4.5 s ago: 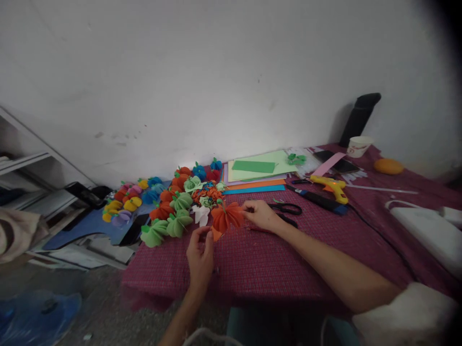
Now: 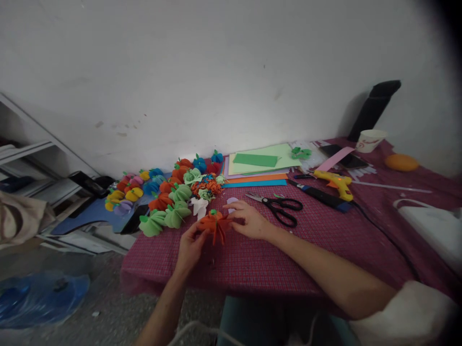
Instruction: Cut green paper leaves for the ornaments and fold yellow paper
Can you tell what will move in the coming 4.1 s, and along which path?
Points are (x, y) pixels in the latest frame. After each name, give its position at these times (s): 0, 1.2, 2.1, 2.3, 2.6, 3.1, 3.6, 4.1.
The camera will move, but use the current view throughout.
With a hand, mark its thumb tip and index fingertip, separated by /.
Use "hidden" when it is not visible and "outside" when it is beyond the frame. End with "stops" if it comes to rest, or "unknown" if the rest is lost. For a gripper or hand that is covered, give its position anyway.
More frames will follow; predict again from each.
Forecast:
orange paper pumpkin ornament: (214, 226) (186, 234) (166, 236) (167, 237) (164, 237) (165, 232) stops
left hand: (209, 230)/(212, 224) (176, 241)/(177, 237) (157, 244)/(159, 241) (157, 244)/(158, 240) (154, 244)/(154, 240) (184, 236)/(186, 228) (245, 182)/(247, 178) (252, 174)/(249, 170)
right hand: (233, 223)/(226, 223) (227, 242)/(220, 234) (229, 237)/(223, 233) (229, 238)/(223, 234) (230, 238)/(224, 234) (230, 225)/(224, 222) (273, 182)/(268, 182) (274, 176)/(269, 177)

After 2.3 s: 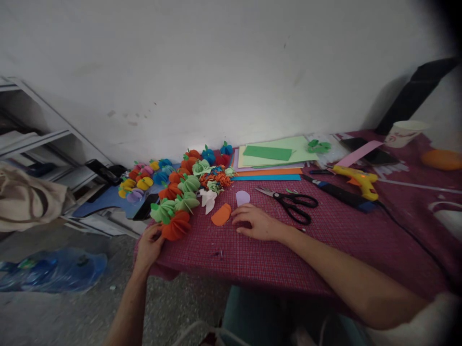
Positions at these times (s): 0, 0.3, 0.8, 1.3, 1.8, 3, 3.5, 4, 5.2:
left hand: (167, 232)/(168, 228) (164, 232)/(164, 227) (194, 226)/(195, 218) (257, 175)/(259, 171) (264, 167)/(260, 163) (261, 156)/(257, 160) (263, 166)/(259, 162) (260, 161)/(259, 163) (265, 156)/(259, 158)
right hand: (239, 231)/(233, 226) (239, 230)/(233, 227) (240, 218)/(234, 214) (287, 176)/(281, 176) (287, 170)/(282, 171) (294, 169)/(289, 170) (307, 163)/(297, 160) (307, 165)/(305, 165) (294, 168)/(293, 168)

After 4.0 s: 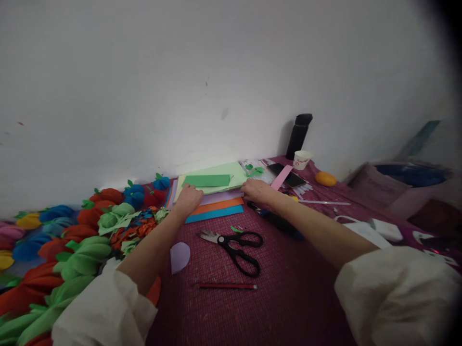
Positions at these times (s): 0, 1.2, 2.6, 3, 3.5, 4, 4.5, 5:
left hand: (200, 197)/(199, 199) (204, 190)/(199, 192) (202, 190)/(197, 191) (203, 190)/(198, 191) (206, 189)/(198, 192) (207, 193)/(200, 194) (208, 194)/(201, 195) (212, 199)/(207, 196)
right hand: (246, 195)/(244, 195) (235, 201)/(235, 200) (240, 209)/(234, 203) (234, 207)/(234, 211) (225, 180)/(224, 181) (241, 214)/(237, 211) (239, 206)/(240, 208) (231, 186)/(233, 188)

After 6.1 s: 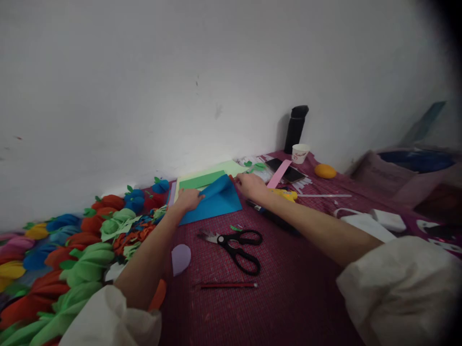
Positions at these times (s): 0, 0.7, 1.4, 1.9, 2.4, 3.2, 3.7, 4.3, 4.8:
left hand: (204, 196)/(198, 199) (206, 196)/(204, 193) (206, 202)/(209, 195) (203, 198)/(205, 193) (206, 204)/(201, 204) (201, 231)/(201, 232) (186, 227)/(188, 229) (187, 225)/(188, 227) (189, 224)/(190, 227)
right hand: (238, 185)/(237, 183) (231, 181)/(231, 183) (239, 199)/(240, 202) (237, 196)/(224, 189) unknown

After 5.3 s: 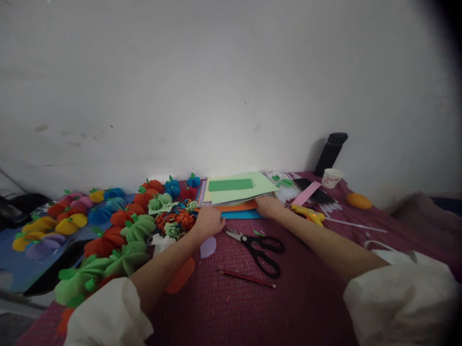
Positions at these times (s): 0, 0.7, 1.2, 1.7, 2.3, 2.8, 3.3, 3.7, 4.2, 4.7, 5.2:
left hand: (223, 216)/(218, 217) (226, 202)/(224, 200) (230, 204)/(227, 201) (229, 202)/(232, 201) (231, 202)/(230, 203) (229, 200)/(231, 199) (233, 199)/(230, 199) (231, 195)/(229, 197) (234, 202)/(230, 201) stops
right hand: (258, 206)/(257, 201) (258, 205)/(256, 202) (264, 210)/(258, 206) (259, 209)/(252, 206) (262, 203)/(256, 197) (260, 201)/(261, 203) (258, 192)/(257, 193) (257, 193)/(255, 191) (256, 202)/(252, 197) (256, 204)/(248, 199) (255, 205)/(248, 203)

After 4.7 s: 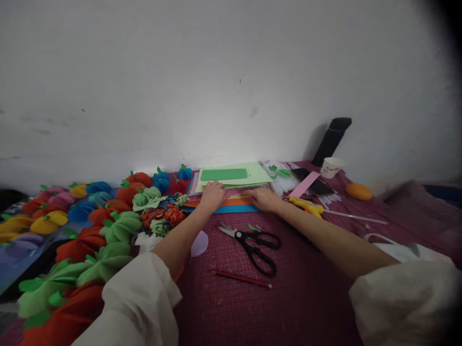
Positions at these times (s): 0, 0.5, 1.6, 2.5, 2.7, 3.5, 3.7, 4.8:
left hand: (229, 197)/(224, 195) (228, 197)/(224, 197) (226, 185)/(222, 187) (227, 185)/(224, 187) (228, 189)/(225, 189) (230, 192)/(223, 189) stops
right hand: (252, 198)/(243, 192) (251, 199)/(243, 197) (249, 195)/(249, 197) (245, 195)/(246, 196) (241, 186)/(242, 192) stops

